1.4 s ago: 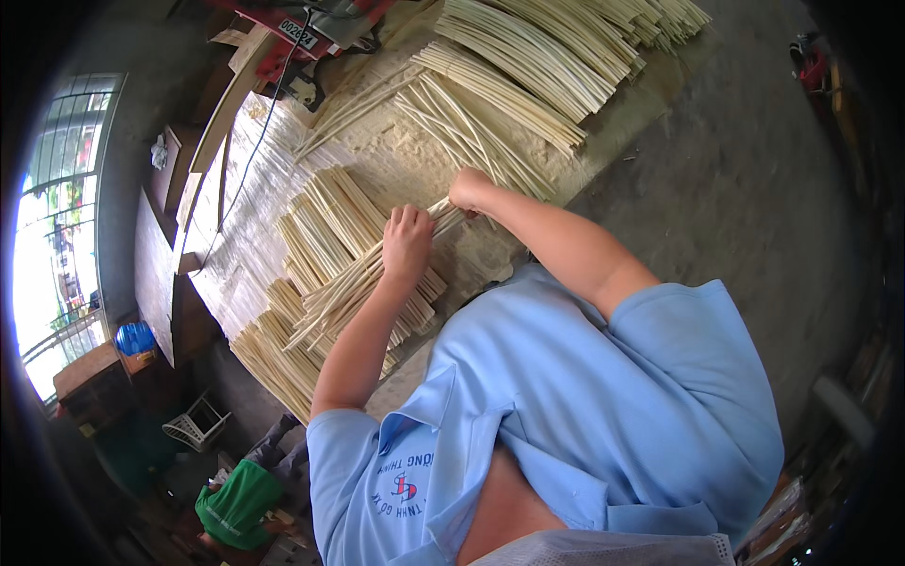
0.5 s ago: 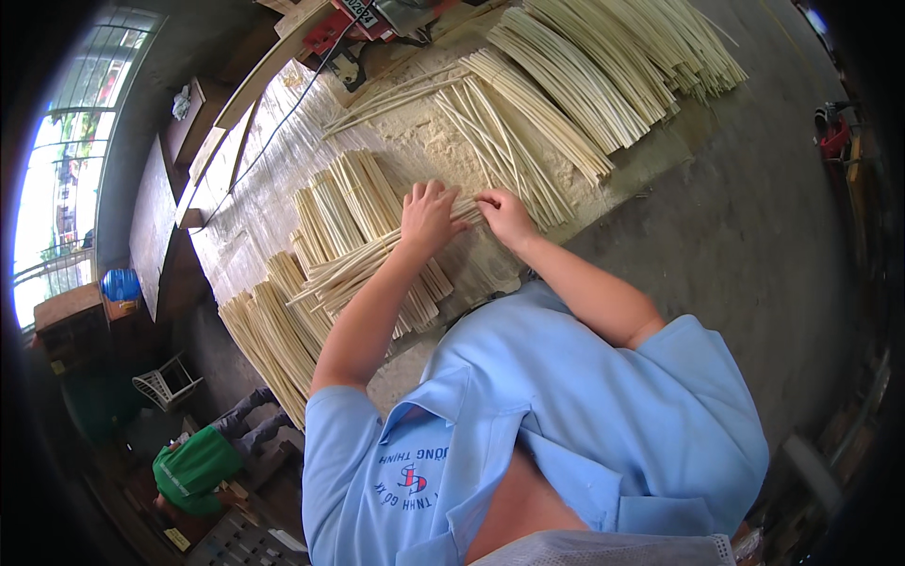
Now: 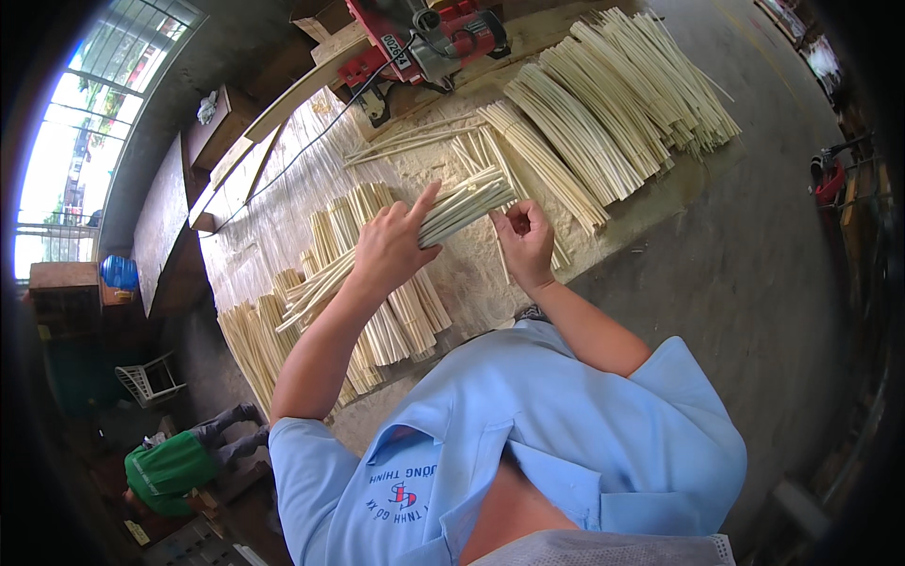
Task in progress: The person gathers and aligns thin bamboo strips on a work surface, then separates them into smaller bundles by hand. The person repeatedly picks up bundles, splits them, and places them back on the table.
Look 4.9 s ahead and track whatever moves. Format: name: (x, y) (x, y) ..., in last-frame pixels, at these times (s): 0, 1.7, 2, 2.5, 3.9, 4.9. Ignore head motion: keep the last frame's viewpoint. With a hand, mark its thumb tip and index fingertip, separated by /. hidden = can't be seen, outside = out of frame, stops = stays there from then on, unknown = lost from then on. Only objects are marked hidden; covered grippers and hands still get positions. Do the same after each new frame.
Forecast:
bundle of bamboo strips with a flared end: (403, 241) (466, 194) (430, 161) (418, 198) (408, 241) (384, 270)
yellowish tied bamboo bundle: (324, 241) (324, 241) (324, 241) (324, 241) (324, 241) (309, 307)
left hand: (435, 251)/(431, 186) (458, 246)/(441, 190) (450, 207)/(399, 144) (463, 232)/(446, 206) (352, 306)/(321, 298) (370, 294)/(346, 284)
right hand: (490, 217)/(506, 222) (479, 175)/(465, 164) (375, 255)/(378, 128) (344, 258)/(318, 167) (422, 272)/(426, 272) (398, 317)/(407, 293)

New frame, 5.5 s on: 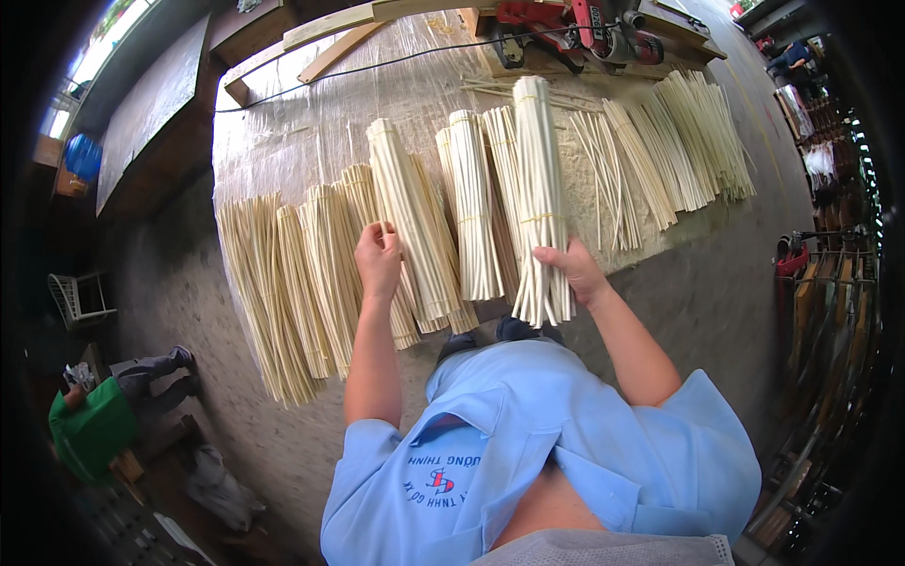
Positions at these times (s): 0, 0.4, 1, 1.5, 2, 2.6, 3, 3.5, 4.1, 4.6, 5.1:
bundle of bamboo strips with a flared end: (539, 201) (405, 237) (413, 207) (370, 218) (409, 227) stops
thick whitish bamboo bundle: (474, 205) (474, 205) (528, 185) (488, 220) (461, 228) (446, 206) (451, 196) (456, 193) (469, 219) stops
slim tied bamboo bundle: (505, 177) (505, 177) (505, 177) (505, 177) (603, 201) (496, 205) (510, 194) stops
yellowish tied bamboo bundle: (412, 219) (374, 240) stops
pale tied bamboo bundle: hidden hidden (530, 187) (530, 187) (530, 187) (530, 187) (559, 189) (604, 181) (646, 168) stops
left hand: (388, 232)/(389, 227) (357, 260)/(346, 250) (465, 263)/(465, 245) (415, 277)/(420, 267) (450, 254)/(443, 234) (471, 255)/(469, 242) (498, 231)/(470, 197) (464, 225)/(430, 188) (483, 236)/(458, 204) (581, 219)/(566, 205) (695, 190)/(647, 111)
right hand: (535, 252)/(530, 235) (424, 262)/(447, 251) (514, 219)/(538, 196) (485, 260)/(506, 225) (584, 237)/(614, 228) (510, 232)/(527, 228) (536, 229)/(543, 218) (535, 244)/(536, 231) (555, 208)/(553, 188) (634, 180)/(639, 164) (605, 224)/(604, 165)

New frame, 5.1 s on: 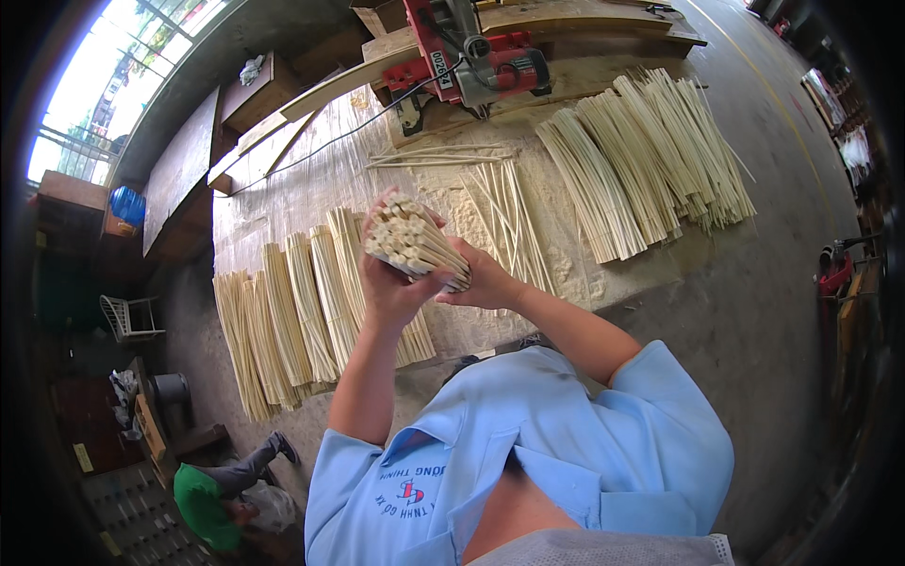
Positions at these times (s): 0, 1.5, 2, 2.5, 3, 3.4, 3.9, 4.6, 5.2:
cream bundle of bamboo strips: (414, 245) (434, 285) (424, 288) (420, 292) (422, 293) (421, 294) (412, 286) stops
left hand: (455, 273)/(397, 191) (470, 292)/(430, 246) (456, 291)/(423, 251) (450, 296)/(419, 263) (454, 296)/(422, 262) (452, 298)/(422, 264) (442, 288)/(413, 257) stops
right hand: (440, 302)/(433, 240) (436, 231)/(422, 197) (449, 299)/(449, 266) (453, 293)/(452, 275) (450, 300)/(449, 273) (457, 290)/(450, 274) (448, 285)/(449, 271) (453, 289)/(451, 287) (451, 281)/(443, 267)

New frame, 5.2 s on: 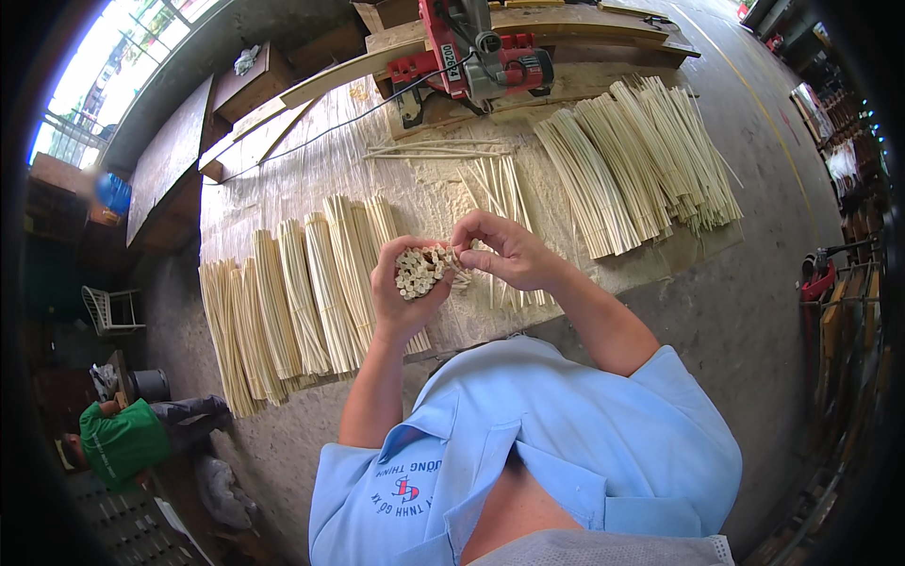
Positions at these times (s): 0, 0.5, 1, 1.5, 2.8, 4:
right hand: (464, 261)/(456, 248) (466, 258)/(461, 258) (463, 244)/(454, 239) (445, 268)/(451, 250) (449, 255)/(442, 245) (443, 264)/(450, 250)

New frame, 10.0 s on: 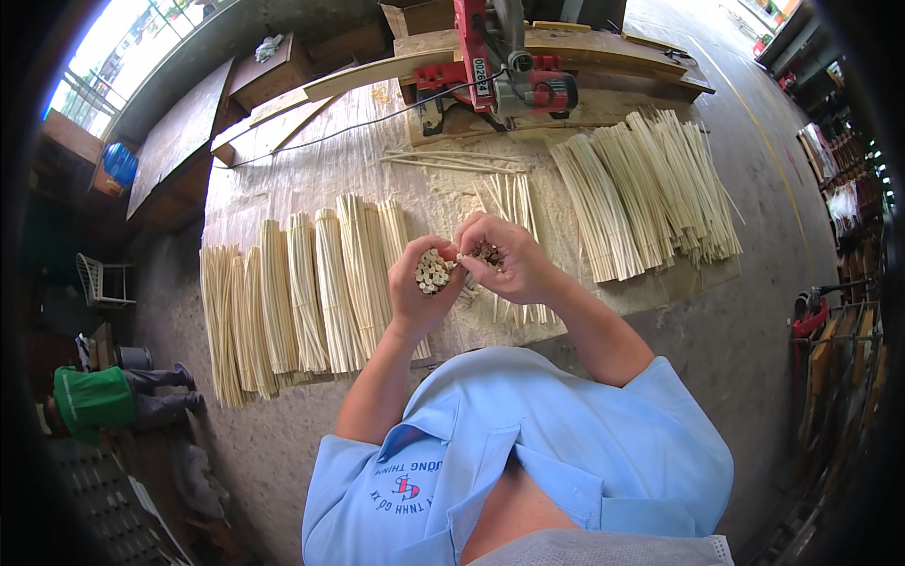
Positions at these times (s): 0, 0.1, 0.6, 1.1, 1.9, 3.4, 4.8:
left hand: (457, 266)/(445, 243) (457, 268)/(446, 243) (467, 275)/(449, 241) (476, 297)/(454, 244) (468, 288)/(452, 243) (462, 269)/(459, 236) (459, 261)/(449, 242)
right hand: (462, 263)/(468, 253) (462, 263)/(462, 254) (466, 261)/(464, 257) (457, 294)/(459, 270) (467, 278)/(471, 269) (463, 264)/(466, 252) (469, 258)/(475, 247)

